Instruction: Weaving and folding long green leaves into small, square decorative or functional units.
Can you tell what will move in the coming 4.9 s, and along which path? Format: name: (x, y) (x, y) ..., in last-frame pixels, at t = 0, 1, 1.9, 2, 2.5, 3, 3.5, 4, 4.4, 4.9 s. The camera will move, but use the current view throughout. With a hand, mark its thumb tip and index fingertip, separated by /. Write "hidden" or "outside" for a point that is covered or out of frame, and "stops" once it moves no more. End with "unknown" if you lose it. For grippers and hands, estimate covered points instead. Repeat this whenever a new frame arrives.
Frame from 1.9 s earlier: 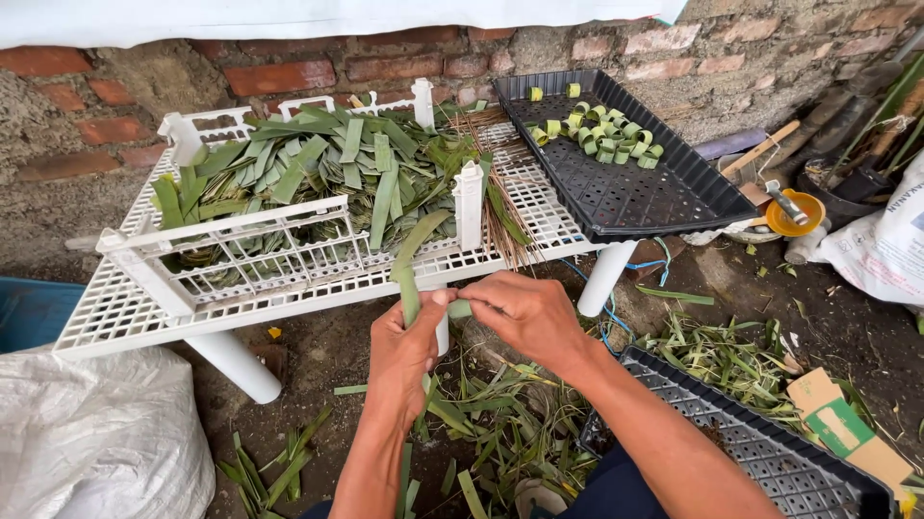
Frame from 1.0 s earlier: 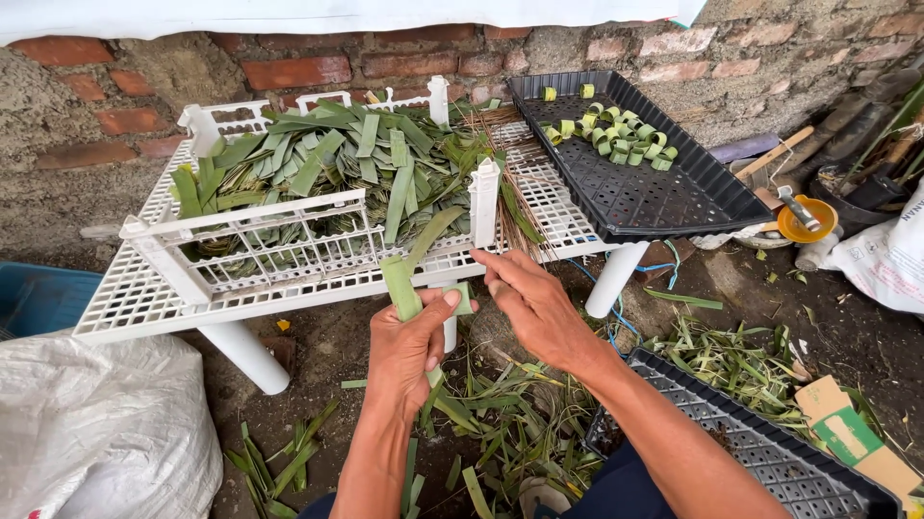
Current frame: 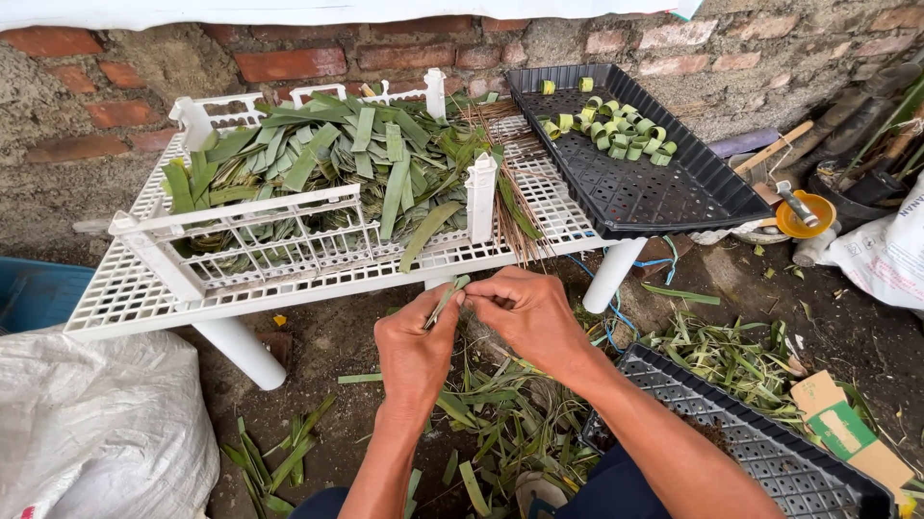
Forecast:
green leaf ring: (459, 284) (468, 305) (463, 294) (460, 292) (455, 283) (458, 276) (570, 227) (687, 176) stops
green leaf strip: (440, 304) (419, 316) (418, 311) (419, 307) (421, 297) (413, 292) (430, 324) (474, 306) (492, 320) (474, 290)
green leaf strip: (440, 304) (419, 316) (418, 311) (419, 307) (421, 297) (413, 292) (411, 293) (445, 292) (460, 296) (422, 289)
left hand: (457, 296)/(462, 281) (467, 319)/(476, 305) (461, 314)/(468, 299) (458, 310)/(464, 297) (449, 297)/(457, 282) (455, 288)/(458, 279) (429, 295)/(431, 272) (478, 299)/(485, 295) (495, 312)/(498, 327) (455, 296)/(440, 270)
right hand: (475, 302)/(462, 285) (498, 306)/(481, 307) (479, 294)/(469, 292) (478, 299)/(469, 294) (477, 284)/(463, 280) (477, 291)/(473, 285) (622, 201)/(646, 186) (504, 278)/(500, 245) (503, 274)/(491, 267) (490, 284)/(486, 273)

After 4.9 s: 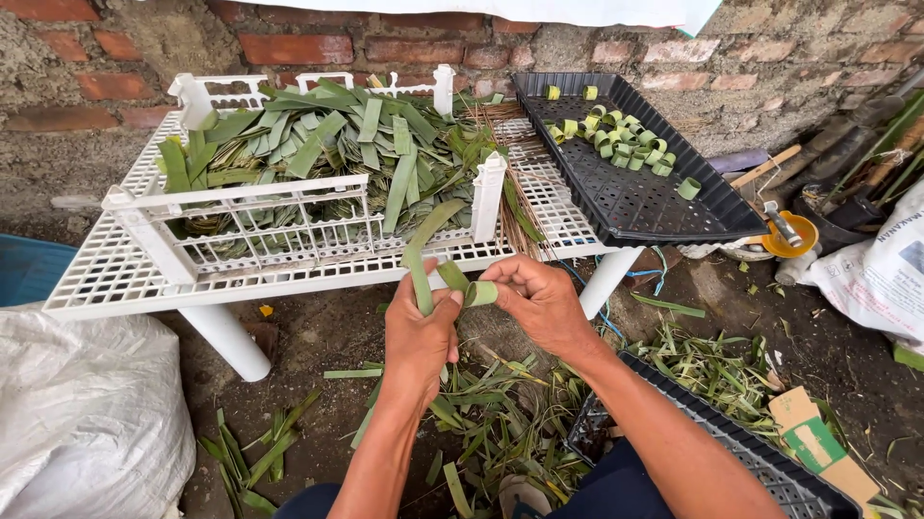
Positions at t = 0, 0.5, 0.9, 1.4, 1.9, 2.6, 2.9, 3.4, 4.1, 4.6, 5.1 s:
green leaf strip: (474, 290) (482, 302) (480, 301) (476, 303) (452, 280) (462, 282) (464, 281) (465, 282) (465, 287) (461, 290) (458, 297)
green leaf strip: (422, 285) (450, 295) (432, 290) (430, 288) (406, 281) (426, 287) (433, 289) (432, 289) (438, 294) (425, 293) (408, 284)
left hand: (455, 295)/(440, 268) (462, 307)/(479, 276) (478, 302)/(469, 297) (476, 306)/(471, 305) (457, 284)/(445, 268) (457, 291)/(456, 274) (459, 300)/(460, 282) (456, 298)/(459, 280) (455, 305)/(461, 290) (457, 297)/(460, 285) (449, 305)/(453, 301)
right hand: (490, 285)/(486, 273) (487, 299)/(483, 285) (488, 297)/(481, 288) (488, 294)/(477, 283) (481, 299)/(476, 285) (479, 300)/(475, 290) (479, 297)/(472, 288) (479, 299)/(473, 290) stops

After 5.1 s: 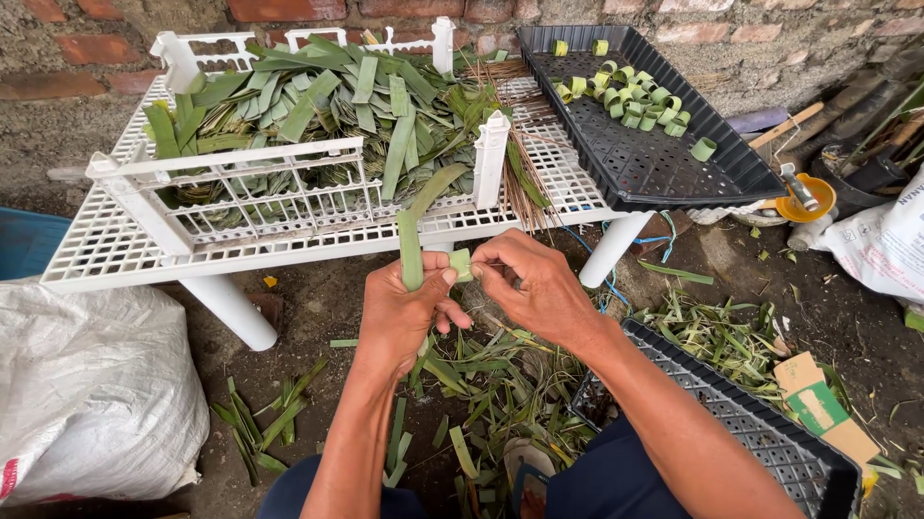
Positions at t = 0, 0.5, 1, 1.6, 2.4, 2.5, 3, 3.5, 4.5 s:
green leaf strip: (461, 265) (463, 269) (462, 284) (460, 293) (463, 261) (463, 258) (466, 256) (461, 249) (446, 254)
green leaf strip: (410, 252) (417, 256) (419, 265) (422, 270) (467, 270) (476, 272) (491, 279) (478, 273) (408, 258)
left hand: (452, 273)/(456, 270) (452, 282)/(459, 277) (452, 294)/(455, 292) (453, 302)/(459, 296) (453, 291)/(456, 276) (451, 286)/(456, 272) (458, 274)/(465, 261) (448, 271)/(455, 265) (443, 267)/(453, 256)
right hand: (482, 268)/(472, 263) (486, 265)/(474, 267) (481, 278)/(470, 282) (478, 283)/(466, 288) (476, 281)/(469, 279) (472, 280)/(465, 280) (476, 265)/(462, 273) (470, 270)/(466, 267) (474, 265)/(466, 256)

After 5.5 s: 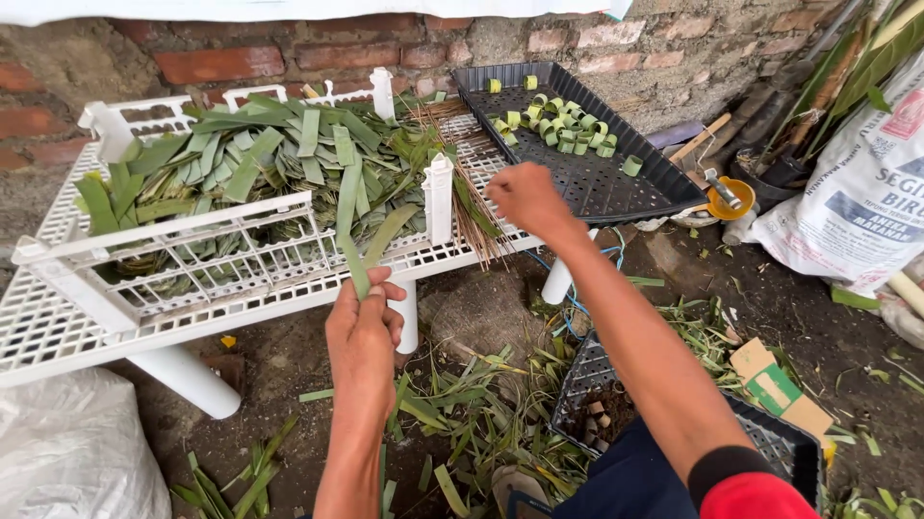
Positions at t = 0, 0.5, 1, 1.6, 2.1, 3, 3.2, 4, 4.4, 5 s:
green leaf strip: (357, 270) (363, 272) (359, 269) (359, 275) (421, 291) (429, 317) (431, 322) (399, 329) (441, 305) (427, 286)
long thin wooden stick: hidden hidden (471, 197) (511, 291) (474, 391) (455, 386) (452, 387) hidden hidden hidden
left hand: (370, 298)/(391, 273) (376, 295)/(398, 281) (373, 290)/(398, 278) (380, 294)/(402, 288) (458, 309)/(462, 302) (459, 346)/(469, 338) (460, 351)/(470, 346) (410, 309)/(437, 308) (446, 305)/(464, 303) (407, 299)/(393, 263)
right hand: (498, 187)/(491, 193) (490, 190)/(493, 201) (474, 172)/(476, 187) (533, 336)/(527, 335) (474, 427)/(486, 426) (449, 236)/(442, 225) (456, 223)/(448, 212) (434, 280)/(423, 254) (459, 252)/(442, 248) (435, 284)/(432, 267)

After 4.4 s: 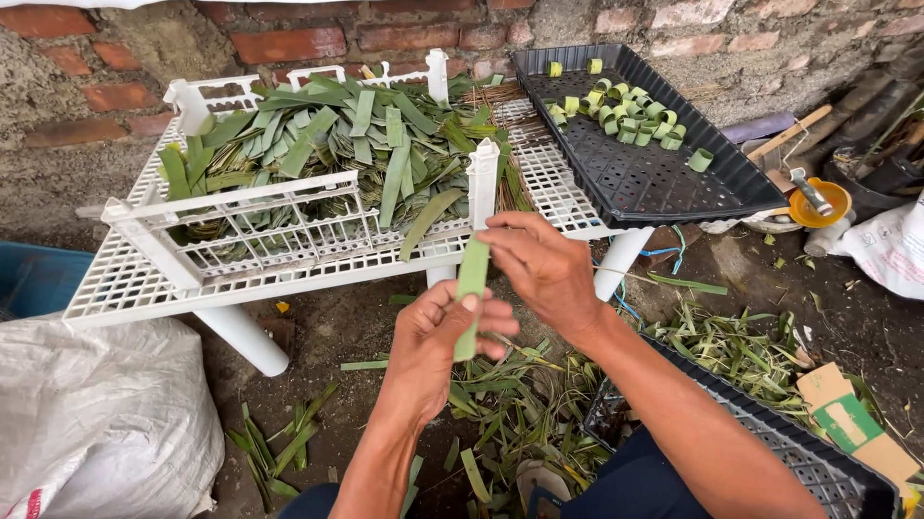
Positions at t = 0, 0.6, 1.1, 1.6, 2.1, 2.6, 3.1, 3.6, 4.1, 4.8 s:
green leaf strip: (471, 296) (459, 275) (461, 278) (459, 291) (461, 297) (465, 288) (448, 276) (444, 275) (444, 273) (464, 291)
left hand: (475, 296)/(495, 295) (438, 286)/(429, 250) (437, 296)/(454, 261) (454, 295)/(442, 287) (459, 294)/(468, 300) (458, 290)/(471, 272) (438, 286)/(446, 262) (434, 294)/(438, 272) (445, 294)/(445, 274) (456, 303)/(469, 292)
right hand: (494, 243)/(477, 238) (468, 273)/(467, 256) (469, 270)/(462, 263) (471, 280)/(461, 273) (468, 289)/(459, 278) (472, 266)/(451, 259) (482, 266)/(461, 244) (476, 288)/(458, 276) (479, 292)/(458, 286) (485, 290)/(470, 290)

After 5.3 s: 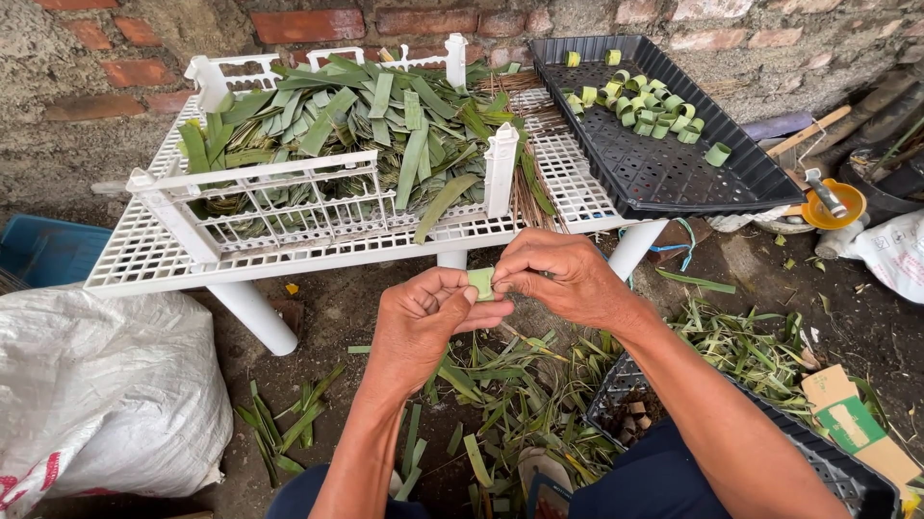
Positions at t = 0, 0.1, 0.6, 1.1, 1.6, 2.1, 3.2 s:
green leaf strip: (481, 284) (482, 284) (473, 269) (461, 266) (468, 262) (445, 254) (662, 157)
long thin wooden stick: hidden hidden (655, 250) (592, 240) hidden hidden (853, 323)
left hand: (475, 293)/(488, 284) (476, 292)/(489, 285) (476, 287)/(482, 277) (465, 278)/(471, 270) (463, 277)/(468, 277) (448, 276)/(456, 272) (419, 292)/(428, 282)
right hand: (498, 277)/(489, 278) (497, 279)/(489, 281) (495, 278)/(485, 273) (490, 265)/(476, 266) (492, 279)/(487, 279) (500, 256)/(494, 251) (660, 153)/(666, 166)

